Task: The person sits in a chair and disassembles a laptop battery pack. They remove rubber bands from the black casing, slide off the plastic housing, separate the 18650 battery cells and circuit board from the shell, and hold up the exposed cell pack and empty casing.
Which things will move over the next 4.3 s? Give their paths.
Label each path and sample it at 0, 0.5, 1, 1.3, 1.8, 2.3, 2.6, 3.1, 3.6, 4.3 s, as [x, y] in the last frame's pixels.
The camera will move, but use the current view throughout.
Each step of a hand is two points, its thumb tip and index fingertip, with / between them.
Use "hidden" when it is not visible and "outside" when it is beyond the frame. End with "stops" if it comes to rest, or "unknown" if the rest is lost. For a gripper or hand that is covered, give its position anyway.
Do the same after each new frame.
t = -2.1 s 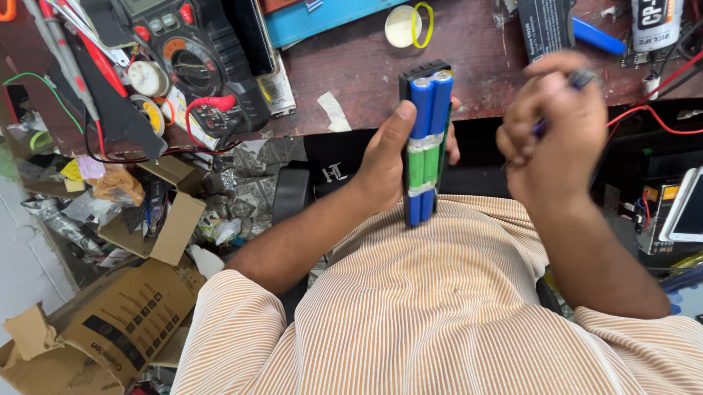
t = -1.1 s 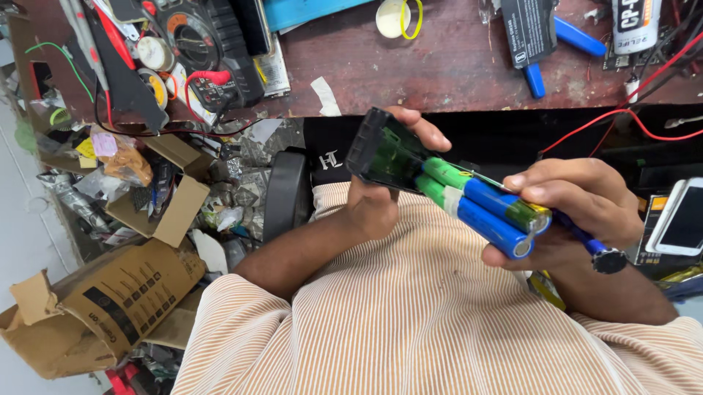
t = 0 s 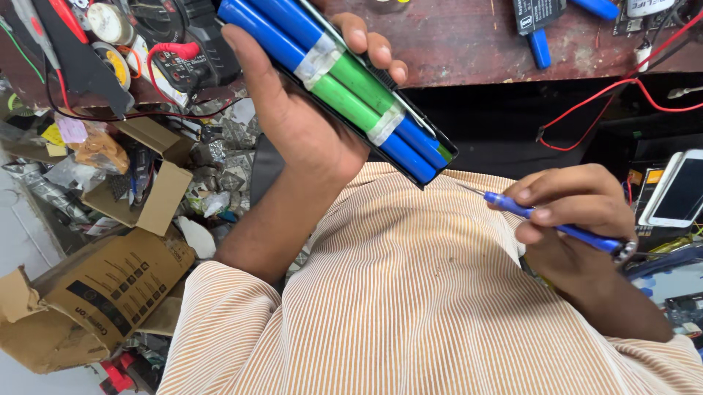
blue and green battery cell pack: [346, 93] [363, 115] [365, 122] [379, 123] [395, 116] [487, 104] [525, 97] [489, 138] [497, 119] [551, 112]
black plastic battery casing: [333, 110] [343, 131] [347, 135] [360, 134] [374, 121] [468, 117] [540, 131] [356, 92] [357, 78] [357, 90]
blue precision screwdriver: [544, 218] [531, 211] [494, 144] [512, 151] [524, 145] hidden hidden hidden hidden hidden
left hand: [225, 40]/[325, 24] [233, 72]/[347, 41] [247, 76]/[356, 37] [271, 87]/[369, 45] [313, 71]/[375, 47] [519, 146]/[452, 92] [607, 139]/[562, 43] outside [349, 38]/outside [335, 61]/[328, 31]
right hand: [519, 233]/[538, 212] [486, 218]/[526, 195] [512, 123]/[505, 124] [498, 147]/[516, 146] [505, 126]/[536, 153] [418, 150]/[413, 124] [493, 103]/[450, 91] [521, 101]/[493, 96] [533, 88]/[505, 82] [587, 75]/[545, 84]

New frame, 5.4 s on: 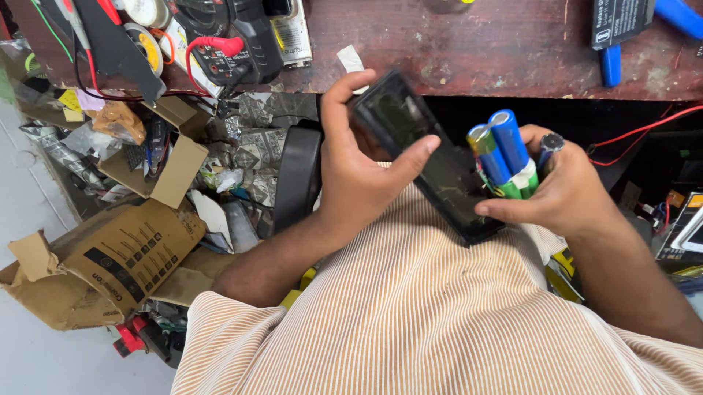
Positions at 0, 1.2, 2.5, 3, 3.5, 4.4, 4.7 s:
blue and green battery cell pack: [511, 176] [508, 182] [545, 161] [580, 154] [502, 154] [468, 147] [480, 139]
black plastic battery casing: [428, 162] [428, 169] [414, 113] [430, 39] [417, 49] stops
blue precision screwdriver: [546, 151] [543, 165] [591, 133] [631, 146] [540, 173] [528, 51] [529, 66]
left hand: [428, 140]/[372, 78] [419, 159]/[384, 147] [308, 46]/[334, 51] [403, 83]/[353, 37] [484, 160]/[488, 107] [442, 171]/[465, 116] [460, 156]/[469, 110]
right hand: [483, 210]/[493, 153] [477, 215]/[487, 164] [555, 135]/[542, 121] [635, 123]/[595, 113] [565, 134]/[508, 112] [518, 96]/[520, 77] [491, 189]/[476, 146]

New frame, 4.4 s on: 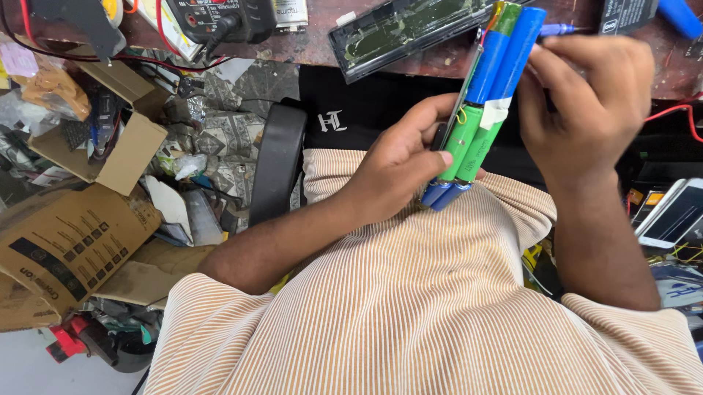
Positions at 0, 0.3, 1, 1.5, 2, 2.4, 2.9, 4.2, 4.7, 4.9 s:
blue and green battery cell pack: [475, 132] [486, 124] [488, 111] [475, 117] [473, 144] [474, 153] [476, 148] [478, 147] [488, 144] [488, 133]
blue precision screwdriver: [549, 30] [555, 47] stops
left hand: [447, 156]/[472, 99] [469, 140]/[479, 92] [490, 124]/[471, 99] [473, 126]/[452, 95] [464, 159]/[472, 126] [472, 170]/[479, 135] [467, 161]/[475, 128] [468, 157]/[470, 126] [484, 160]/[487, 128] [486, 148]/[473, 110]
right hand: [528, 81]/[535, 59] [494, 177]/[477, 133] [504, 191]/[473, 156] [514, 185]/[495, 125] [521, 172]/[525, 119] [508, 168]/[528, 128] [525, 180]/[524, 128] [524, 189]/[557, 136] [525, 185]/[547, 148] [524, 186]/[551, 137]

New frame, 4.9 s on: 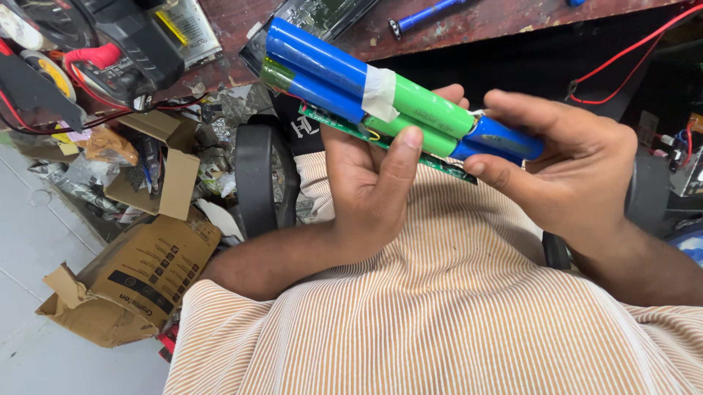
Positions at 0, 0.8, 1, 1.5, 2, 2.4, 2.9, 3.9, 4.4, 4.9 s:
blue and green battery cell pack: [415, 117] [448, 151] [442, 225] [445, 238] [448, 237] [450, 236] [452, 230] [477, 199] [467, 195] [471, 192]
left hand: [411, 136]/[389, 97] [341, 150]/[350, 107] [392, 212]/[393, 199] [419, 251]/[420, 230] [421, 245]/[416, 230] [413, 215]/[409, 228] [334, 149]/[404, 202] [321, 89]/[418, 161] [312, 85]/[407, 146] [335, 81]/[410, 140]
right hand: [473, 166]/[494, 102] [528, 167]/[521, 132] [513, 216]/[497, 185] [490, 236]/[466, 215] [493, 234]/[476, 205] [496, 233]/[480, 207] [504, 225]/[492, 202] [559, 182]/[543, 150] [549, 179]/[530, 153] [587, 146]/[543, 150]

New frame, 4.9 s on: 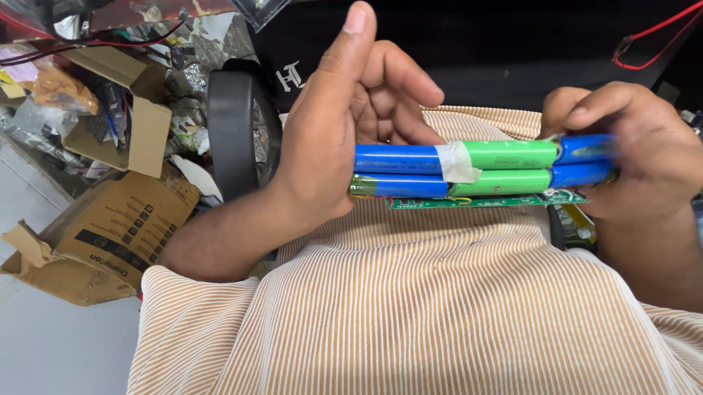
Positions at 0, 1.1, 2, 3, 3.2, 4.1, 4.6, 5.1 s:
blue and green battery cell pack: [497, 170] [502, 161] [493, 155] [469, 193] [468, 194] [477, 173] [420, 133] [411, 141]
left hand: [342, 11]/[432, 101] [388, 40]/[450, 108] [391, 51]/[442, 103] [404, 135]/[430, 167] [406, 134]/[431, 173] [371, 90]/[426, 150] [359, 140]/[374, 108] [350, 137]/[361, 113]
right hand: [635, 121]/[579, 122] [659, 107]/[584, 119] [632, 115]/[572, 114] [510, 187]/[502, 169] [510, 187]/[502, 169] [571, 158]/[540, 132] [580, 135]/[538, 75] [491, 136]/[491, 87]

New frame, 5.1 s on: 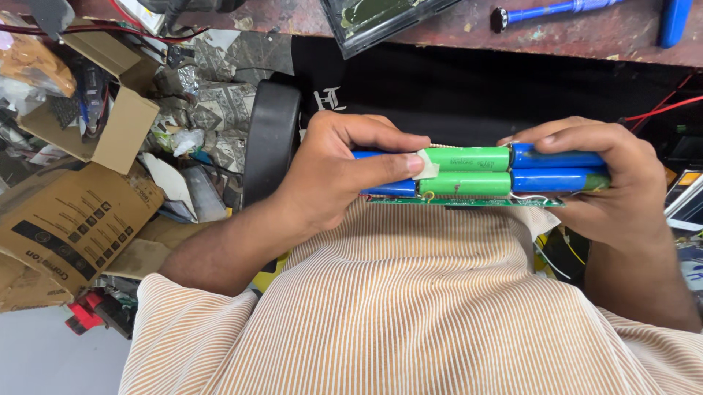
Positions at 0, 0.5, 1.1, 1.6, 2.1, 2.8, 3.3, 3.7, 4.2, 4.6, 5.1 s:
blue and green battery cell pack: [466, 173] [509, 163] [512, 131] [529, 130] [558, 181] [584, 180] [597, 176] [596, 176] [595, 173] [599, 173] [616, 181]
left hand: [417, 162]/[428, 143] [418, 180]/[455, 148] [436, 181]/[440, 162] [453, 181]/[449, 118] [467, 226]/[485, 200] [526, 220]/[557, 217] [530, 229]/[595, 259] [535, 226]/[599, 253] [534, 220]/[592, 247] [537, 222]/[586, 235] [541, 216]/[578, 212]
right hand: [525, 179]/[543, 139] [543, 174]/[569, 122] [604, 141]/[565, 107] [551, 151]/[569, 86] [601, 236]/[584, 79] [619, 177]/[623, 91] [626, 172]/[625, 104] [608, 176]/[623, 108] [623, 168]/[625, 107] [631, 174]/[621, 104] outside/[638, 98]

